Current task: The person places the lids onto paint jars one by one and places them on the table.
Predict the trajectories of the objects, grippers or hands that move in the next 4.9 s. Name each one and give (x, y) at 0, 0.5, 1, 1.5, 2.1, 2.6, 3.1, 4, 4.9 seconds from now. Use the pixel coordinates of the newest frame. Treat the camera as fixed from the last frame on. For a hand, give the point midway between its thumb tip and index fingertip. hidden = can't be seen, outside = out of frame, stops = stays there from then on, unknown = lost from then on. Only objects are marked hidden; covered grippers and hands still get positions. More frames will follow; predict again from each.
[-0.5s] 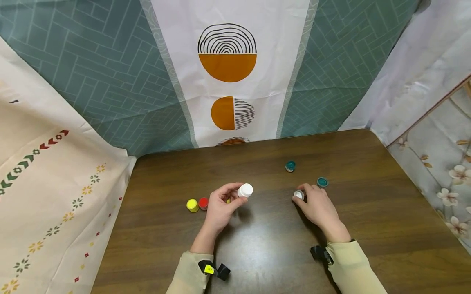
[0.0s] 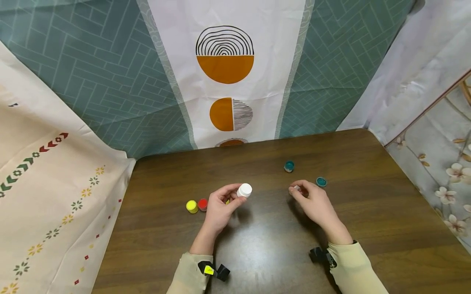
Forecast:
white paint jar: (244, 190) (245, 191) (250, 193) (251, 197) (252, 199) (253, 200) (253, 202) (252, 199) (253, 203)
white jar lid: (297, 189) (279, 191) (263, 191) (260, 194) (260, 198) (260, 199) (261, 199) (258, 197) (260, 201)
left hand: (242, 193) (243, 194) (247, 196) (250, 199) (252, 201) (253, 202) (253, 204) (250, 201) (254, 206)
right hand: (289, 188) (273, 190) (259, 192) (255, 196) (257, 199) (255, 201) (257, 205) (260, 197) (259, 204)

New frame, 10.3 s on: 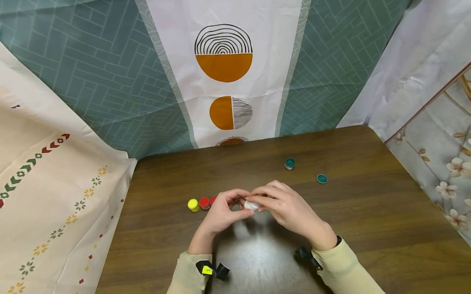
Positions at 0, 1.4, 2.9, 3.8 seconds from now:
white paint jar: (249, 205) (236, 203) stops
white jar lid: (255, 205) (236, 200) stops
left hand: (251, 206) (236, 203) (279, 171) (289, 164)
right hand: (249, 205) (288, 199) (323, 184) (323, 184)

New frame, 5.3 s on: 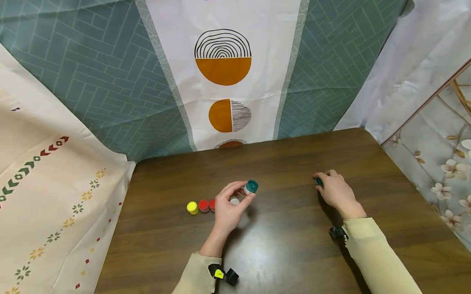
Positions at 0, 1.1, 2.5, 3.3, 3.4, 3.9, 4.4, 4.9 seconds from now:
green paint jar: (251, 188) (252, 188) (261, 198) (263, 200) (263, 200) (263, 202) stops
green jar lid: (319, 181) (303, 176) (270, 195) (269, 199) (269, 200) (268, 202) stops
left hand: (250, 189) (250, 189) (260, 199) (263, 202) (263, 203) (262, 205) stops
right hand: (314, 182) (299, 176) (267, 196) (266, 200) (266, 200) (265, 203) (270, 202) (267, 204)

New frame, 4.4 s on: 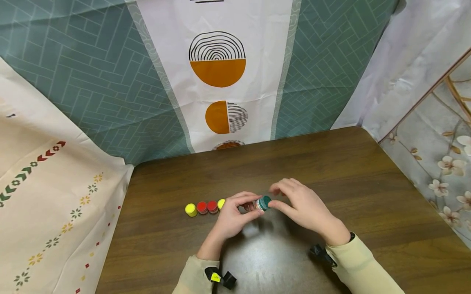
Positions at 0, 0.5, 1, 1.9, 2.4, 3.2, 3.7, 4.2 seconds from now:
green paint jar: (261, 203) (260, 206) (261, 205) (260, 206) (259, 206) (260, 206) (258, 205) (249, 200)
green jar lid: (266, 202) (265, 205) (267, 201) (265, 205) (264, 204) (264, 205) (263, 203) (252, 197)
left hand: (261, 206) (260, 208) (262, 208) (260, 209) (258, 208) (260, 210) (260, 208) (249, 200)
right hand: (267, 202) (264, 204) (268, 206) (262, 208) (262, 206) (260, 206) (260, 204) (266, 189)

